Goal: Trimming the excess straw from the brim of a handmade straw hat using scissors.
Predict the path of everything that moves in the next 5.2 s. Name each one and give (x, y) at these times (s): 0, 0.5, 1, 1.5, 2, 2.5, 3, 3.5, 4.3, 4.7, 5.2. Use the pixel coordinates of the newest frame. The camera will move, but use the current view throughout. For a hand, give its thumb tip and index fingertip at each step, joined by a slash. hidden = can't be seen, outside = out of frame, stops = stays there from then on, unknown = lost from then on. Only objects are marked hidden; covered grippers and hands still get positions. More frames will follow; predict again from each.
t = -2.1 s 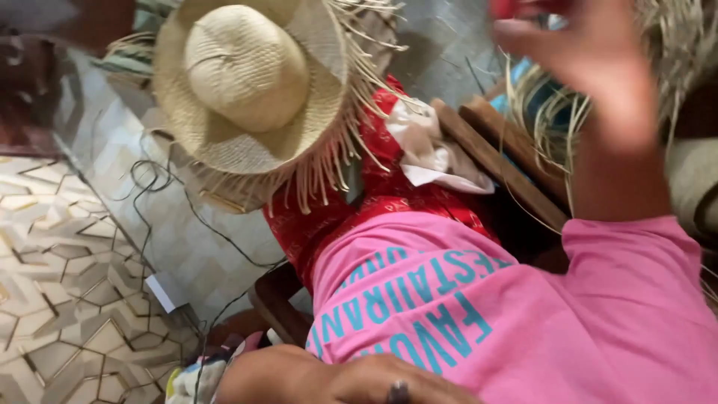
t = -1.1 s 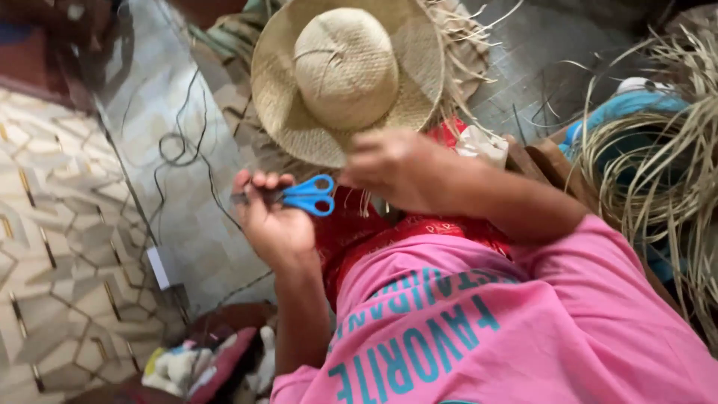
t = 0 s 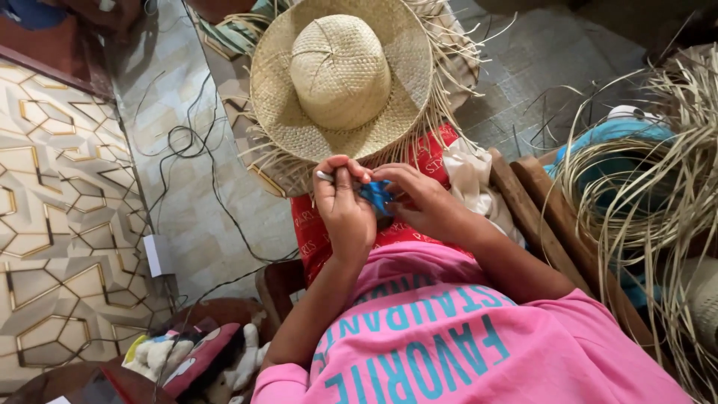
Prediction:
woven straw hat: (341, 76) (342, 89) (357, 87) (371, 81) (374, 81) (372, 94) (361, 85) (361, 85) (371, 96) (357, 97) (354, 98)
blue-handled scissors: (365, 191) (415, 150) (420, 158) (457, 148) (460, 148) (470, 145) (484, 126) (395, 152) (369, 171) (349, 175) (341, 177)
left hand: (342, 168)/(346, 159) (372, 174)/(371, 165) (306, 124)/(309, 121) (182, 108)/(174, 100) (307, 94)/(293, 62) (304, 111)/(298, 93) (321, 132)/(321, 134) (274, 154)/(275, 159) (297, 168)/(279, 164) (286, 165)/(278, 167) (283, 168)/(281, 160)
right hand: (389, 206)/(376, 178) (406, 177)/(406, 133) (423, 183)/(415, 139) (455, 174)/(448, 133) (460, 171)/(448, 132) (472, 163)/(461, 128) (480, 143)/(484, 107) (414, 164)/(393, 136) (396, 189)/(369, 163) (378, 196)/(349, 167) (367, 196)/(347, 169)

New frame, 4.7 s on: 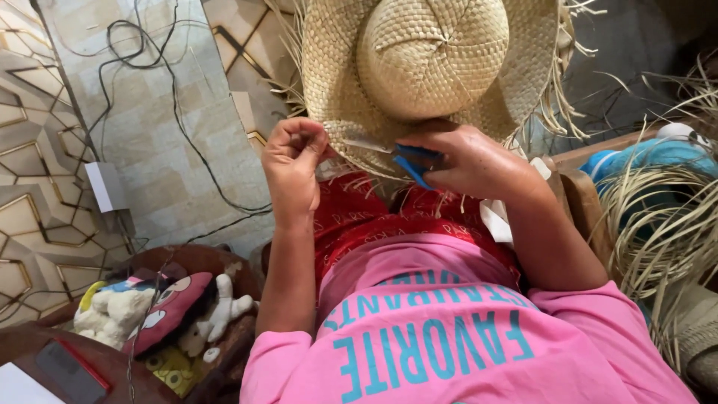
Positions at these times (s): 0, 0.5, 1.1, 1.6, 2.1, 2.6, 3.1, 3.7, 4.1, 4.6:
woven straw hat: (432, 61) (428, 61) (431, 61) (433, 62) (433, 63) (433, 71) (434, 72) (435, 59) (427, 53) (448, 65)
blue-handled scissors: (397, 155) (389, 156) (386, 150) (376, 148) (375, 152) (376, 154) (372, 153) (372, 149) (375, 152) (429, 172)
left hand: (322, 129)/(311, 130) (316, 131)/(314, 120) (319, 137)/(315, 126) (320, 135)/(317, 124) (333, 129)/(326, 121) (335, 135)/(333, 139) (318, 120)/(326, 132) (327, 115)/(332, 132) (280, 94)/(275, 96) (267, 105)/(231, 64)
right hand: (428, 185)/(399, 144) (419, 185)/(397, 147) (419, 174)/(395, 143) (410, 165)/(381, 141) (407, 156)/(383, 146) (407, 154)/(382, 153) (409, 157)/(386, 163) (407, 152)/(378, 153) (411, 155)/(369, 146) (433, 184)/(410, 163)

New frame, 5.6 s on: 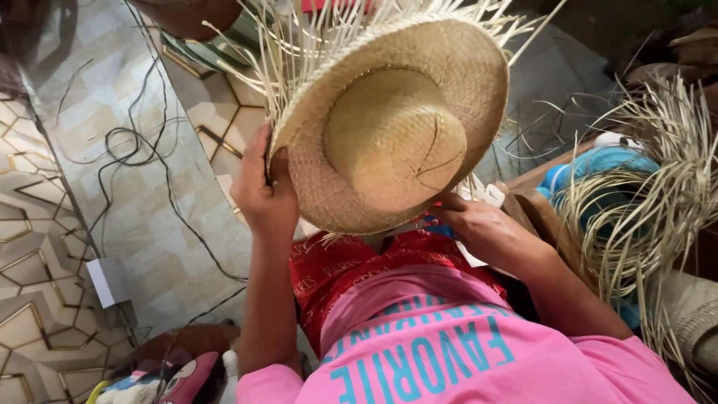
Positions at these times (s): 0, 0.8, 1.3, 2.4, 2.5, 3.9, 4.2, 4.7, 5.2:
woven straw hat: (393, 129) (381, 116) (373, 120) (387, 117) (382, 115) (358, 117) (360, 118) (359, 127) (359, 127)
blue-handled scissors: (438, 222) (444, 233) (446, 237) (435, 184) (468, 165) (419, 159) (408, 155) (488, 140) (451, 170)
left hand: (282, 147)/(266, 120) (275, 170)/(282, 151) (337, 193)/(358, 180) (414, 230)/(406, 202) (380, 221)/(375, 210) (362, 126)/(361, 132) (366, 127)/(363, 134) (160, 190)/(155, 190) (258, 180)/(224, 158)
right hand: (456, 229)/(429, 216) (459, 222)/(441, 208) (430, 235)/(422, 214) (453, 212)/(436, 177) (476, 192)/(467, 154) (446, 183)/(429, 145) (434, 178)/(418, 140) (507, 173)/(493, 131) (479, 199)/(458, 158)

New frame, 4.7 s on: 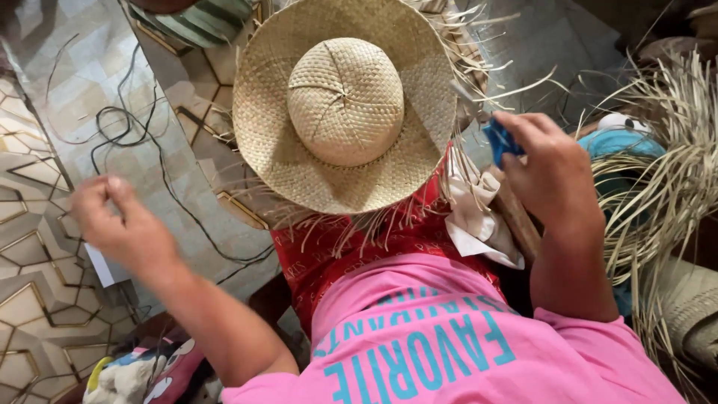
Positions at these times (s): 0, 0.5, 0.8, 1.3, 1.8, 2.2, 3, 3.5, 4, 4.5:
blue-handled scissors: (489, 123) (448, 156) (450, 162) (443, 166) (407, 179) (403, 178) (397, 166) (381, 159) (374, 152) (371, 151)
left hand: (127, 181)/(122, 180) (236, 168)/(198, 144) (252, 162)/(237, 139) (343, 177)/(351, 181) (336, 166)/(341, 161) (340, 167)/(351, 166) (329, 163)/(336, 150) (330, 156)/(333, 150) (328, 151)/(332, 143) (329, 151)/(332, 144)
right hand: (509, 160)/(495, 113) (477, 188)/(456, 144) (473, 194)/(454, 148) (467, 197)/(448, 156) (440, 190)/(412, 169) (441, 190)/(416, 173) (426, 174)/(413, 158) (414, 176)/(399, 153) (398, 173)/(394, 160) (402, 169)/(384, 152)

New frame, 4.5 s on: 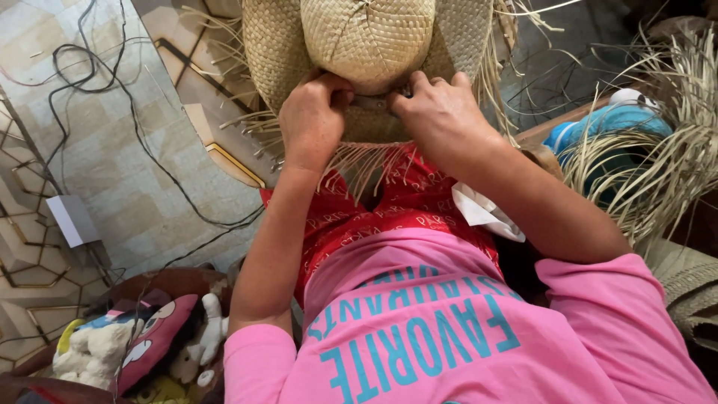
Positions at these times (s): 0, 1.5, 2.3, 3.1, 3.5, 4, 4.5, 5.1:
woven straw hat: (368, 36) (372, 50) (369, 50) (346, 60) stops
blue-handled scissors: (388, 101) (474, 120) (406, 190) (386, 190) (384, 190) (386, 190) (386, 189) (370, 176)
left hand: (344, 99)/(347, 91) (245, 172)/(247, 151) (342, 169)/(335, 170) (323, 173)/(304, 168) (265, 150)/(275, 160) (306, 156)/(298, 161) (301, 162)/(296, 163) (292, 154)/(290, 160)
right hand: (420, 122)/(402, 103) (502, 156)/(477, 106) (428, 212)/(411, 179) (412, 219)/(393, 184) (407, 221)/(390, 186) (409, 219)/(391, 185) (409, 219)/(391, 186) (394, 196)/(368, 161)

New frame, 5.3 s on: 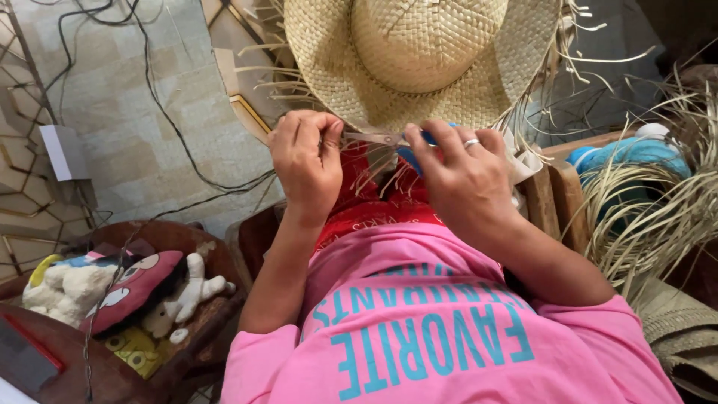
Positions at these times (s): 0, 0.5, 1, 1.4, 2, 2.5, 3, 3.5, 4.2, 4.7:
woven straw hat: (424, 30) (425, 30) (430, 24) (441, 29) (455, 19) (466, 15) (492, 10) (493, 12) (491, 4) (419, 33)
blue-handled scissors: (404, 143) (414, 140) (414, 176) (429, 174) (465, 156) (424, 189) (420, 185) (422, 183) (417, 177) (436, 187)
left hand: (345, 118)/(338, 128) (335, 127)/(331, 137) (365, 137)/(359, 129) (382, 136)/(376, 139) (401, 137)/(394, 138) (396, 130)/(392, 133) (404, 127)/(400, 126) (410, 131)/(404, 130) (409, 118)/(403, 116) (328, 127)/(323, 125)
right hand: (429, 150)/(408, 126) (441, 155)/(419, 128) (422, 209)/(419, 167) (430, 211)/(430, 169) (456, 201)/(467, 150) (433, 232)/(428, 180) (427, 227)/(418, 179) (435, 225)/(425, 174) (428, 214)/(424, 176) (454, 208)/(430, 182)

